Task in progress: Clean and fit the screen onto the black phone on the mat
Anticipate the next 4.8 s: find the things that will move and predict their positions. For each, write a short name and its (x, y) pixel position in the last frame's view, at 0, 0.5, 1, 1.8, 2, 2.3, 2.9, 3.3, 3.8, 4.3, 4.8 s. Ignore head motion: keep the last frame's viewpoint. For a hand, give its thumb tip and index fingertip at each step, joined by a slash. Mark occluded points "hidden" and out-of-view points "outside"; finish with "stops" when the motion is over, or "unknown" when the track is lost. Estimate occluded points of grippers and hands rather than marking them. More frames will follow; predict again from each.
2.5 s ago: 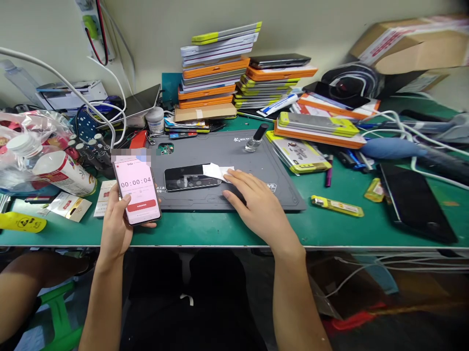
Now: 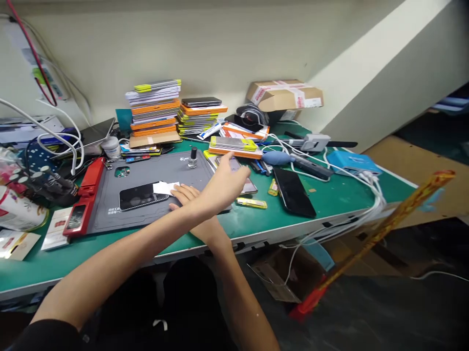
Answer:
smartphone with pink stopwatch display: (244, 182) (235, 176) stops
white cleaning wipe: (165, 188) (165, 188) (157, 186) (168, 185) (170, 178) (170, 176) (171, 170) stops
left hand: (245, 172)/(232, 152) (137, 204)/(134, 184) (137, 208)/(136, 188) (137, 207)/(136, 188) (138, 207)/(138, 185) (138, 205)/(140, 192) (132, 205)/(145, 185) (131, 207)/(146, 189) (130, 206)/(144, 198) stops
right hand: (175, 205)/(167, 191) (162, 209)/(160, 188) (155, 212)/(154, 190) (176, 186)/(172, 186) (172, 173)/(173, 175) (159, 191)/(158, 187) (167, 197)/(165, 195) stops

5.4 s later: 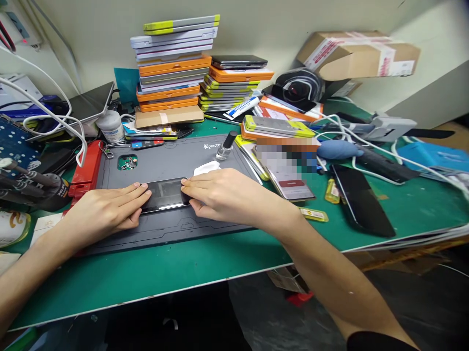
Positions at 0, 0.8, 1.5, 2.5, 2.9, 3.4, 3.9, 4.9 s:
clear black-edged screen glass: (164, 195) (159, 177) (154, 165) (152, 158) (156, 165) (156, 165) (156, 164) (153, 160)
left hand: (135, 209)/(155, 198) (132, 179)/(140, 175) (118, 163)/(128, 162) (119, 177)/(120, 142) (118, 179)/(118, 139) (117, 168)/(127, 165) (118, 172)/(127, 163) (113, 170)/(122, 169)
right hand: (192, 196)/(186, 199) (189, 171)/(180, 174) (187, 159)/(176, 148) (180, 167)/(175, 138) (183, 157)/(180, 136) (179, 173)/(179, 148) (183, 167)/(179, 148) (215, 129)/(218, 135)

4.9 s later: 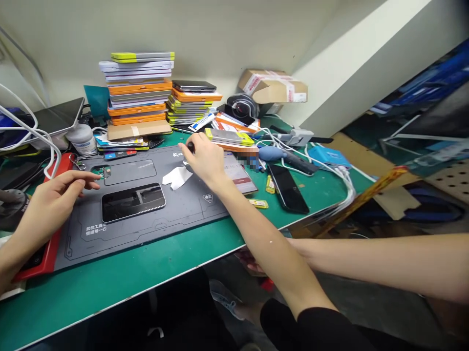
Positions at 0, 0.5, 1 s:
right hand: (181, 142)/(185, 147) (182, 135)/(184, 140) (201, 134)/(192, 135)

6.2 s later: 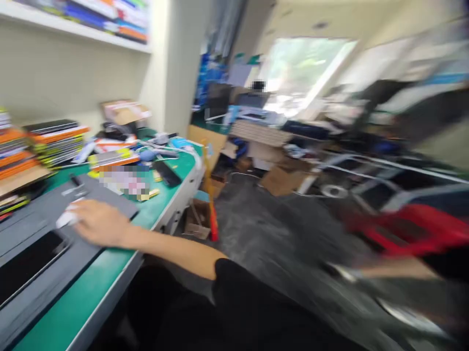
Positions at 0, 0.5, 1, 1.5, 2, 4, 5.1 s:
white cleaning wipe: (70, 215) (80, 224) (78, 226) (79, 226) (77, 228) (61, 253) (64, 259)
right hand: (72, 227)/(67, 216) (83, 233)/(74, 225) (84, 230)/(87, 234) (85, 230)/(86, 234) (85, 230)/(85, 235) (70, 269)/(58, 262) (72, 307)/(60, 265)

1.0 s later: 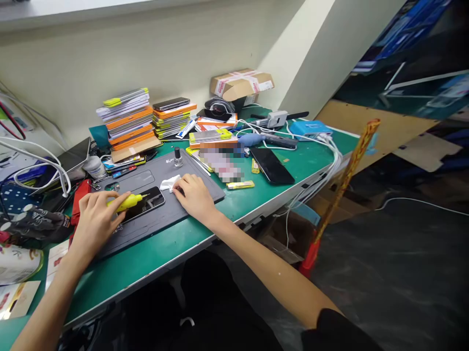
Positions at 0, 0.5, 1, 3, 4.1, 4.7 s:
white cleaning wipe: (170, 183) (171, 184) (169, 185) (159, 198) (159, 203) (156, 203)
yellow squeeze bottle: (123, 203) (110, 211) (100, 224) outside hidden hidden
left hand: (124, 207)/(128, 193) (109, 216)/(116, 204) (96, 227)/(104, 212) unknown
right hand: (174, 188)/(175, 192) (175, 189)/(174, 192) (175, 189)/(174, 192) (163, 212)/(156, 203) (160, 238)/(157, 206) (157, 237)/(149, 206)

